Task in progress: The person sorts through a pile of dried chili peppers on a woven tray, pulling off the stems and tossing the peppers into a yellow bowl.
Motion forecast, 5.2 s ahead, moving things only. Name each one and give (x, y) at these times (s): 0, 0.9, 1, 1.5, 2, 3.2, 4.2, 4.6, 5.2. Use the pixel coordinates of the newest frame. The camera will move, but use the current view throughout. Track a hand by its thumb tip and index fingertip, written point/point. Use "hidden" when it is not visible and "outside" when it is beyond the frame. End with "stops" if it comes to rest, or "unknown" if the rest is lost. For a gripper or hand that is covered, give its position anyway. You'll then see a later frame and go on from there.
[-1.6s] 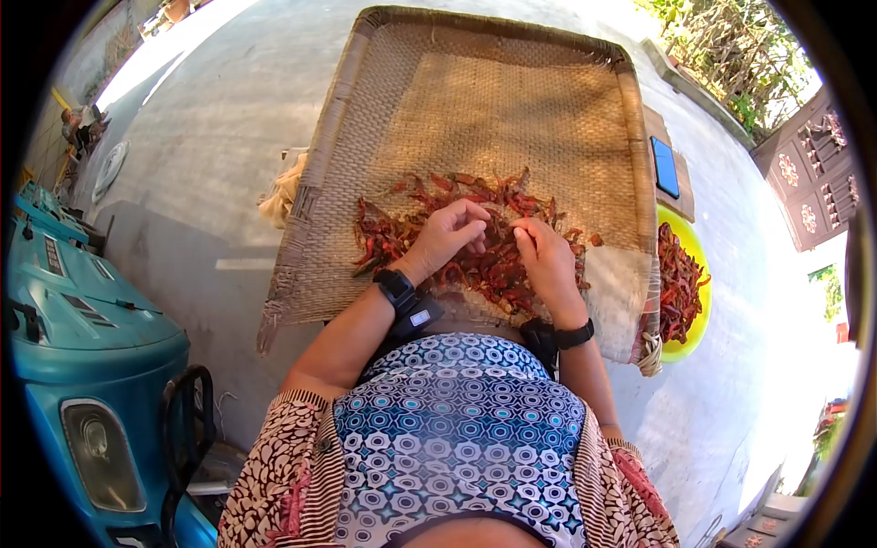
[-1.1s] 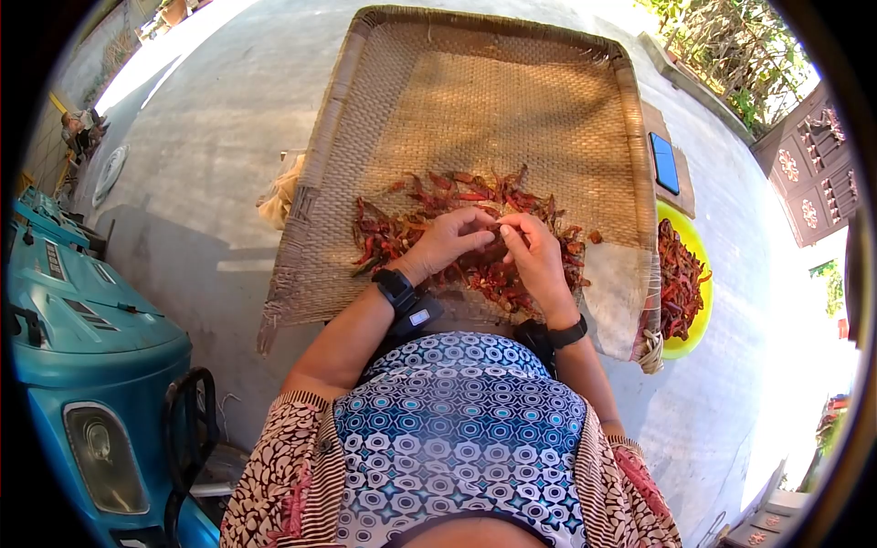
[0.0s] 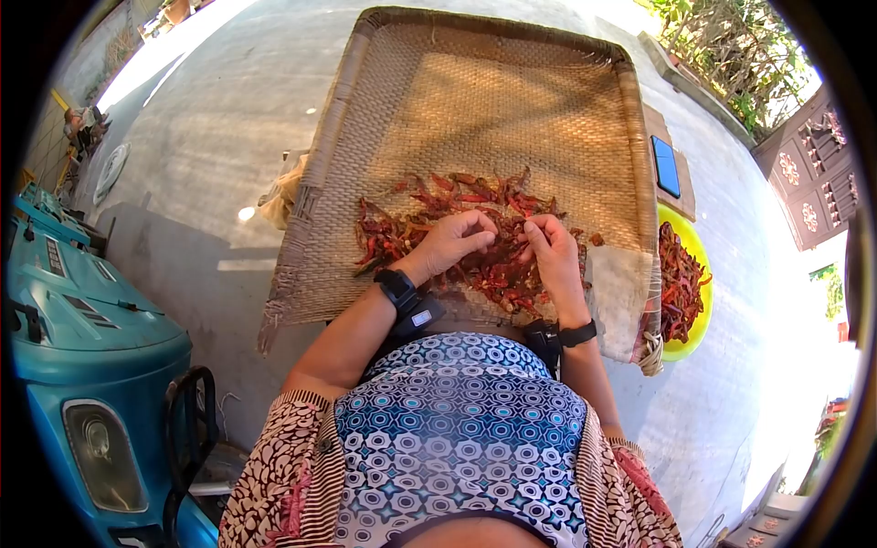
short dark red chili piece: (596, 240) (596, 240) (596, 240) (596, 240) (596, 240) (596, 240) (596, 240) (600, 214) (525, 237)
small reddish chili piece: hidden hidden hidden (597, 239) (597, 239) (597, 239) (681, 218) hidden hidden
dark red dried chili: hidden hidden hidden hidden (512, 238) (696, 234) hidden hidden hidden
left hand: (494, 235)/(494, 234) (492, 232)/(496, 229) (494, 232)/(498, 224) (477, 266)/(474, 251) (495, 248)/(494, 239) (483, 270)/(474, 264) (461, 243)/(465, 237) (480, 259)/(485, 255) (518, 262)/(519, 242)
right hand: (527, 224)/(523, 225) (573, 226)/(568, 219) (568, 227)/(563, 221) (541, 231)/(536, 224) (530, 233)/(526, 227) (686, 231)/(676, 222) (669, 230)/(681, 218) (596, 221)/(599, 208) (533, 234)/(542, 234)

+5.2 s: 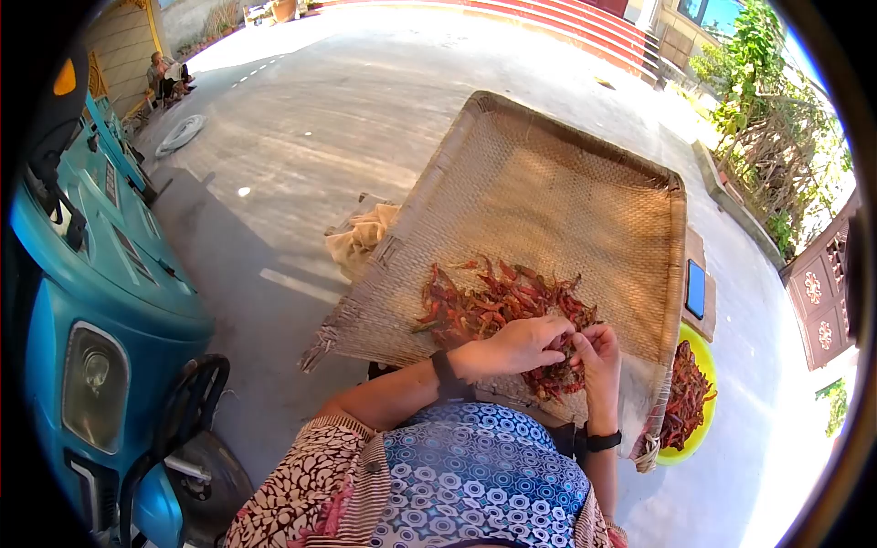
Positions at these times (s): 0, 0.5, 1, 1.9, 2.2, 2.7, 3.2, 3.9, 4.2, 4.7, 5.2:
pile of dried red chili peppers: (510, 315) (510, 315) (510, 315) (510, 315) (510, 315) (510, 315) (510, 315) (534, 324) (534, 337) (574, 344) (574, 344)
short dark red chili piece: (575, 336) (560, 336) (709, 349) hidden hidden hidden hidden hidden hidden hidden hidden
brownish red dried chili: hidden hidden hidden hidden hidden hidden hidden hidden hidden (541, 326) (596, 310)
left hand: (561, 355)/(565, 339) (557, 338)/(551, 339) (477, 274)/(477, 263) (487, 283)/(491, 275) (505, 294)/(508, 286) (546, 359)/(556, 345) (546, 393)/(555, 381) (522, 298)/(530, 264) (515, 308)/(524, 296) (528, 321)/(533, 312) (522, 314)/(526, 308)
right hand: (578, 335)/(585, 335) (562, 340)/(561, 336) (699, 350)/(695, 341) (612, 346)/(608, 342) (587, 341)/(580, 338) (563, 354)/(559, 360) (641, 349)/(634, 349) (569, 303)/(582, 286) (544, 325)/(543, 320) (559, 318)/(556, 315) (610, 319)/(596, 321)

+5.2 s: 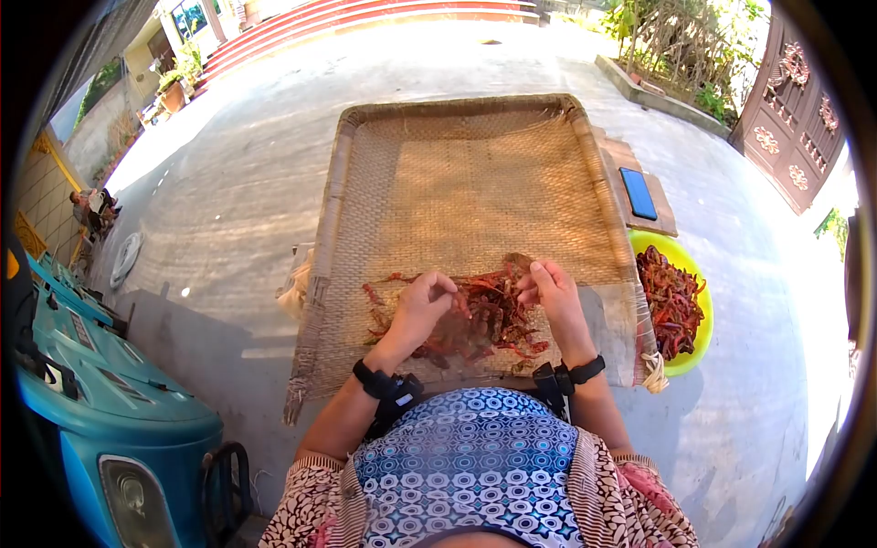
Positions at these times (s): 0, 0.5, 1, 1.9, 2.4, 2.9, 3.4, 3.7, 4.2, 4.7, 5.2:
red dried chili: hidden (488, 302) (568, 255) hidden hidden hidden hidden hidden hidden hidden hidden
curved orange-red dried chili: hidden hidden hidden hidden (489, 304) (488, 297) (529, 299) (586, 266) stops
thin brownish dried chili: hidden hidden hidden hidden hidden hidden hidden hidden (487, 315) (584, 268) hidden
left hand: (450, 297)/(451, 290) (469, 302)/(468, 296) (461, 300)/(465, 290) (460, 305)/(463, 288) (475, 306)/(481, 294) (465, 296)/(469, 287) (465, 298)/(470, 289) (466, 298)/(471, 286) (486, 320)/(492, 300) (461, 299)/(465, 288) (454, 300)/(455, 288)
right hand: (537, 263)/(525, 272) (508, 296)/(508, 310) (583, 261)/(567, 276) (519, 292)/(509, 295) (493, 308)/(485, 306) (509, 298)/(504, 317) (537, 288)/(529, 308) (574, 275)/(556, 280) (494, 320)/(492, 322) (602, 262)/(597, 265) (615, 272)/(611, 268)

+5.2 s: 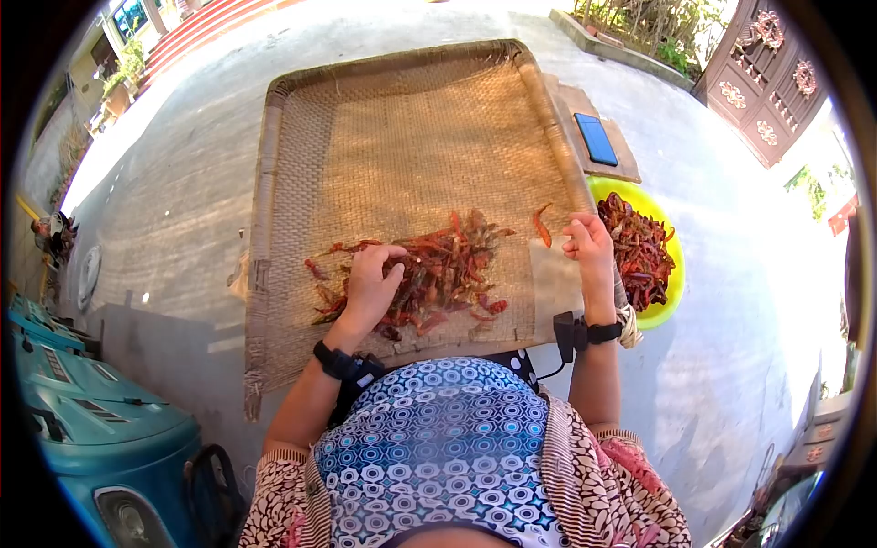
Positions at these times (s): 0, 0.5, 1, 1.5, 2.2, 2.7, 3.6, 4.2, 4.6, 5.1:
curved orange-red dried chili: (541, 226) (512, 229) (614, 203) hidden hidden hidden hidden hidden hidden hidden
long slender red chili: hidden hidden hidden hidden hidden (430, 301) (565, 219) (547, 224) hidden hidden
left hand: (398, 266)/(399, 253) (402, 276)/(403, 259) (378, 290)/(378, 291) (381, 325)/(381, 315) (404, 313)/(404, 305) (417, 303)/(418, 292) (349, 286)/(345, 272) (347, 288)/(342, 278) (349, 287)/(346, 276) (362, 292)/(361, 278)
right hand: (574, 222)/(569, 218) (542, 243)/(540, 238) (625, 208)/(631, 204) (485, 310)/(487, 308) (460, 301)/(458, 295) (442, 306)/(448, 305) (578, 230)/(566, 237) (565, 238)/(555, 246) (610, 229)/(601, 223) (536, 245)/(531, 238)

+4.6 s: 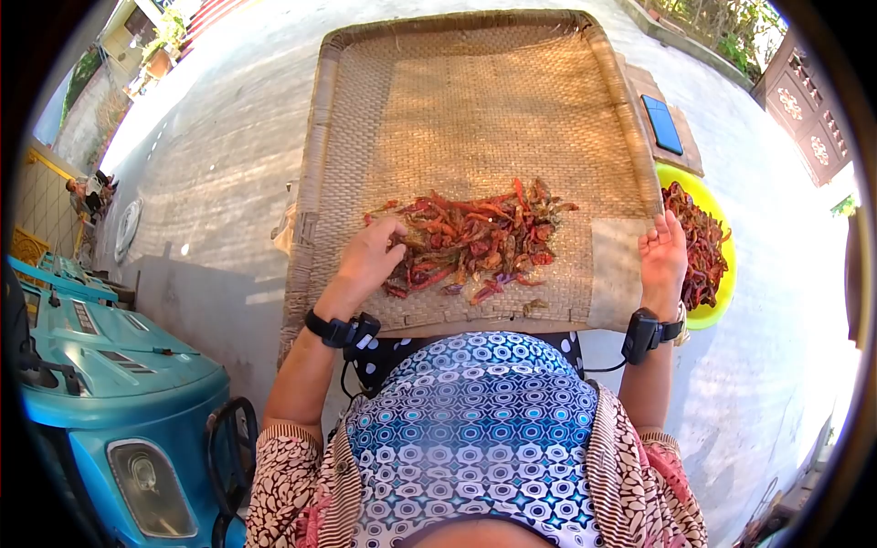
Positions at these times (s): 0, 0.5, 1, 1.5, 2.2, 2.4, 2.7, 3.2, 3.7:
yellowish brown dried chili: hidden (426, 246) (472, 271) (487, 283) stops
left hand: (402, 247)/(399, 236) (417, 254)/(417, 239) (460, 278)/(463, 260) (474, 286)/(477, 271) stops
right hand: (675, 220)/(666, 212) (601, 225)/(596, 216) (509, 262)/(503, 261) (508, 268)/(503, 267) (510, 266)/(505, 266) (513, 263)/(506, 263) (516, 259)/(508, 261) (519, 256)/(510, 256) (521, 254)/(512, 254)

